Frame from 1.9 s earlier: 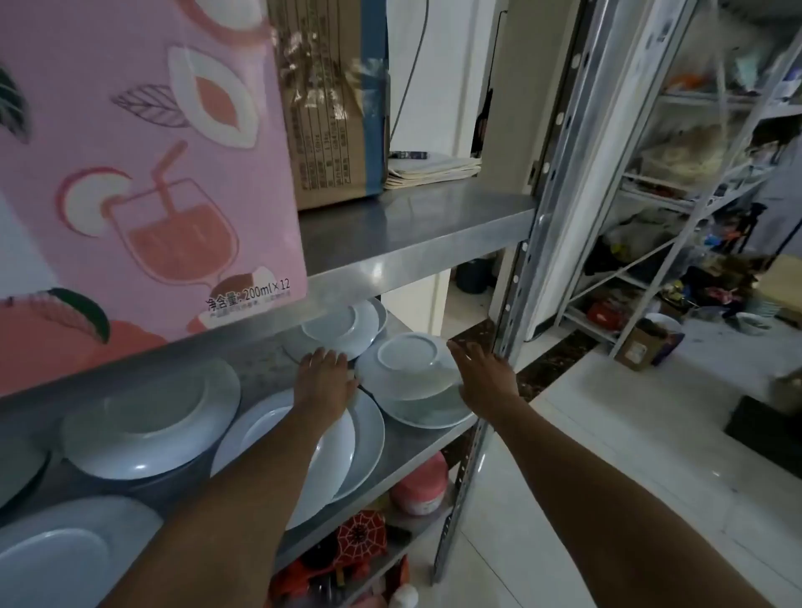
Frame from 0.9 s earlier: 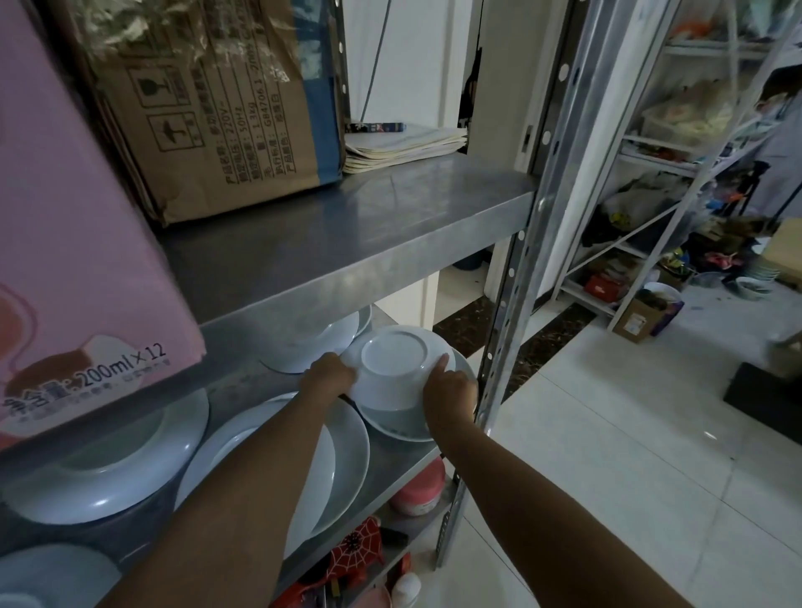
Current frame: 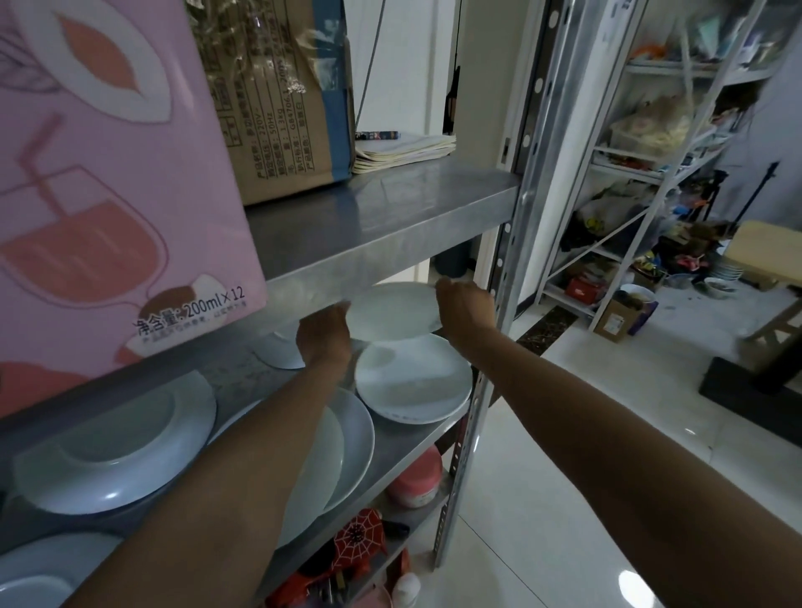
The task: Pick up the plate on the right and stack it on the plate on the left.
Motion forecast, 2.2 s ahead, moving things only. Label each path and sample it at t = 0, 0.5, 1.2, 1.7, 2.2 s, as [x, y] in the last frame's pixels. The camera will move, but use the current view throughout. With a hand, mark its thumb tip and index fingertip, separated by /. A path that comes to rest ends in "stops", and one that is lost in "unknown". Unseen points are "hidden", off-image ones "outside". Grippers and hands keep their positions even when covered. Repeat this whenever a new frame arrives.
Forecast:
white ceramic plate: [393, 311] [361, 336] [397, 369] [398, 381] [398, 381]
left hand: [342, 303]/[336, 305] [286, 309]/[276, 321] [345, 359]/[334, 365] [293, 352]/[282, 348] [279, 361]/[259, 345]
right hand: [449, 306]/[445, 296] [411, 339]/[413, 365] [451, 396]/[445, 408] [425, 346]/[431, 355] [372, 325]/[371, 317]

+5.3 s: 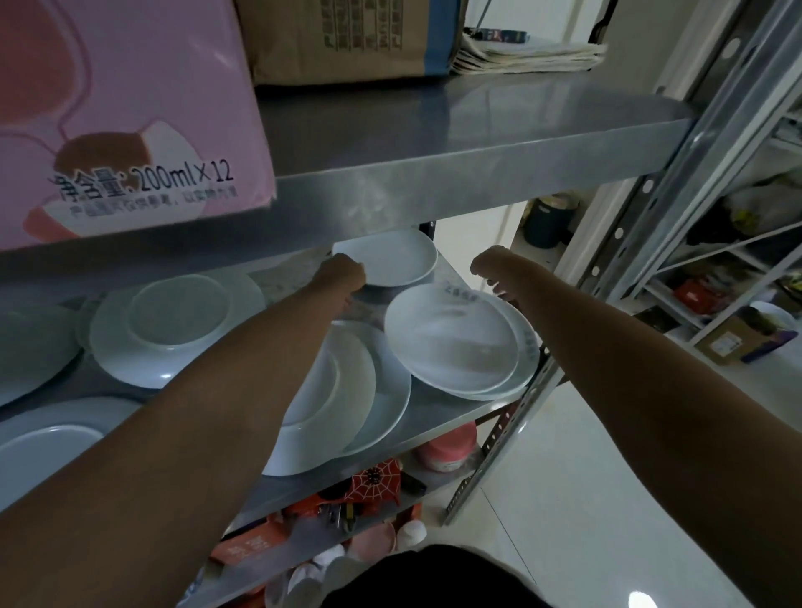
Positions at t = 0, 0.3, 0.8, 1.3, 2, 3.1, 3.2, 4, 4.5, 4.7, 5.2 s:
white ceramic plate: [386, 257] [387, 256] [390, 254] [386, 242] [418, 327] [478, 535] stops
white ceramic plate: [320, 396] [320, 396] [320, 396] [320, 396] [320, 396] [320, 396] [300, 392] [298, 395] [285, 398] [273, 377] [330, 284]
left hand: [360, 265]/[350, 279] [362, 270]/[355, 278] [374, 274]/[363, 273] [352, 255]/[353, 243] [381, 326]/[387, 325] [226, 428]/[216, 421] [228, 433]/[219, 422] [242, 417]/[233, 425] [219, 438]/[239, 424] [227, 441]/[224, 389] [254, 292]/[240, 301]
right hand: [482, 267]/[478, 273] [457, 258]/[454, 265] [421, 265]/[425, 258] [424, 247]/[431, 250] [477, 336]/[482, 344] [369, 381]/[368, 393] [369, 382]/[366, 390] [346, 363]/[357, 368] [327, 350]/[347, 362] [328, 328]/[335, 335] [438, 270]/[430, 285]

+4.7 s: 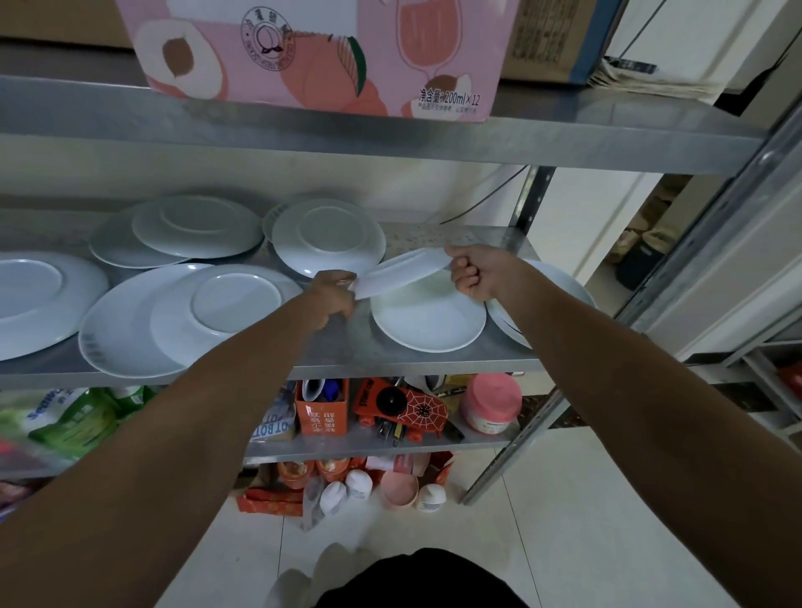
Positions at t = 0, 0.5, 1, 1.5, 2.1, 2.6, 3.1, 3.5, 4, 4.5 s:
white ceramic plate: [401, 272] [460, 214] [548, 262] [533, 291] [530, 289] [530, 289] [530, 289] [530, 289] [530, 289] hidden
white ceramic plate: [429, 312] [429, 312] [429, 312] [429, 312] [429, 312] [426, 304] [405, 265] [489, 251] [529, 300] [529, 302]
left hand: [353, 313]/[356, 283] [401, 216]/[386, 223] [497, 262]/[490, 261] [482, 286]/[481, 294] [383, 271]/[374, 266] [377, 292]/[378, 300] [350, 243]/[353, 256] [437, 224]/[433, 246] [480, 267]/[468, 275] [473, 276]/[465, 273]
right hand: [443, 253]/[449, 255] [534, 233]/[526, 240] [593, 318]/[591, 320] [575, 349]/[586, 348] [489, 282]/[492, 288] [460, 345]/[460, 352] [435, 306]/[434, 307] [531, 295]/[526, 299] [572, 340]/[566, 344] [572, 340]/[573, 347]

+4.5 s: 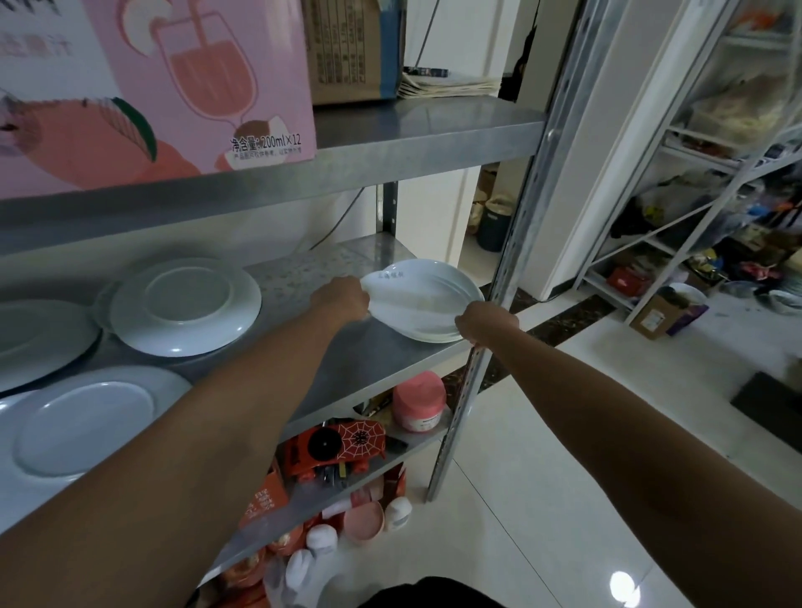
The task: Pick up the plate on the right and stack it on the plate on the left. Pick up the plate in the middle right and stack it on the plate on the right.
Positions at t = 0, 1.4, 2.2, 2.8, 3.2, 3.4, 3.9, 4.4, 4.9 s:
white ceramic plate: [186, 305] [186, 305] [179, 290] [185, 263] [217, 269] [241, 297] [281, 353] [290, 367] [291, 375]
left hand: [360, 295]/[352, 294] [121, 353]/[104, 301] [138, 327]/[142, 283] [107, 276]/[109, 259] [150, 310]/[148, 296] [184, 349]/[188, 336] [225, 401]/[231, 384] [236, 413]/[237, 400] [123, 335]/[101, 303]
right hand: [466, 323]/[469, 328] [207, 348]/[195, 295] [241, 335]/[227, 316] [216, 214]/[215, 218] [285, 264]/[284, 267] [317, 301]/[315, 306] [354, 344]/[351, 349] [363, 353]/[360, 359] [305, 291]/[304, 278]

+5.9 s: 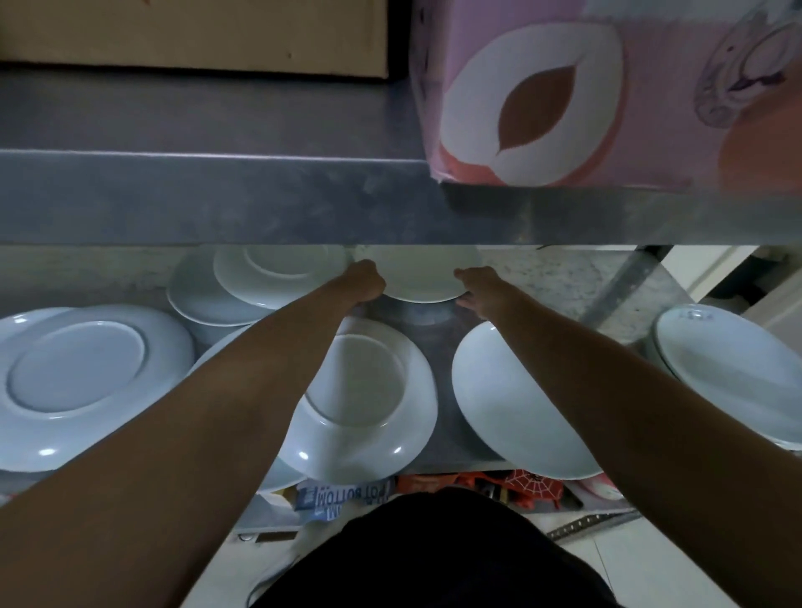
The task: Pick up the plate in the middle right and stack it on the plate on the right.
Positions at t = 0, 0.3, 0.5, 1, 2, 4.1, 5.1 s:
white ceramic plate: [417, 268] [426, 262] [442, 265] [535, 350] [593, 454] [593, 454] hidden
white ceramic plate: [351, 395] [351, 395] [351, 395] [351, 395] [351, 395] [557, 335] [575, 429]
left hand: [372, 282]/[367, 280] [377, 265]/[376, 268] [395, 263]/[369, 242] [439, 303]/[430, 308] [318, 365]/[306, 343] [457, 311]/[453, 324] [448, 360]/[420, 357]
right hand: [454, 275]/[460, 275] [469, 269]/[469, 263] [495, 275]/[490, 265] [596, 346]/[595, 339] [454, 349]/[455, 329] [635, 322]/[627, 319] [627, 370]/[631, 374]

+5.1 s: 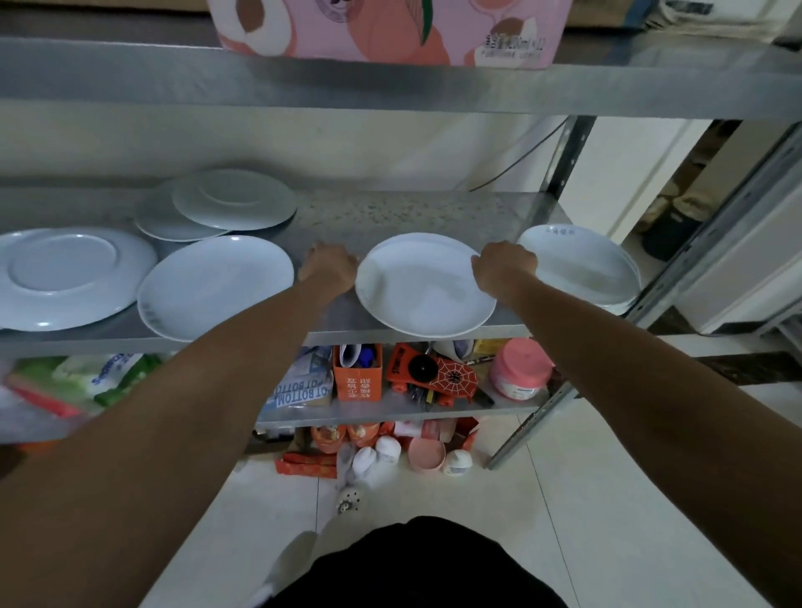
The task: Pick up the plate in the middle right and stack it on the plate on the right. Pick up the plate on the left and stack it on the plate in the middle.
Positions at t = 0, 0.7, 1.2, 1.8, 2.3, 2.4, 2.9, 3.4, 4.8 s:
white ceramic plate: [426, 285] [397, 301] [397, 301] [397, 301] [397, 301] [397, 301] hidden hidden hidden
white ceramic plate: [215, 287] [215, 287] [201, 289] [303, 242] [409, 269] [411, 273] [408, 279] [406, 267] [406, 267]
white ceramic plate: [65, 275] [65, 275] [65, 275] [65, 275] [65, 275] [65, 275] [65, 275] [65, 275] [125, 205]
left hand: [350, 252]/[334, 257] [152, 293]/[138, 286] [146, 284]/[151, 282] [244, 213]/[243, 222] [357, 233]/[347, 267] [361, 235]/[348, 265] [358, 239]/[339, 273] [89, 243]/[77, 248] [33, 226]/[18, 229]
right hand: [480, 255]/[491, 263] [280, 270]/[293, 284] [285, 297]/[288, 305] [388, 251]/[388, 258] [480, 281]/[480, 287] [478, 286]/[482, 289] [474, 291]/[480, 292] [236, 228]/[253, 222] [151, 188]/[161, 176]

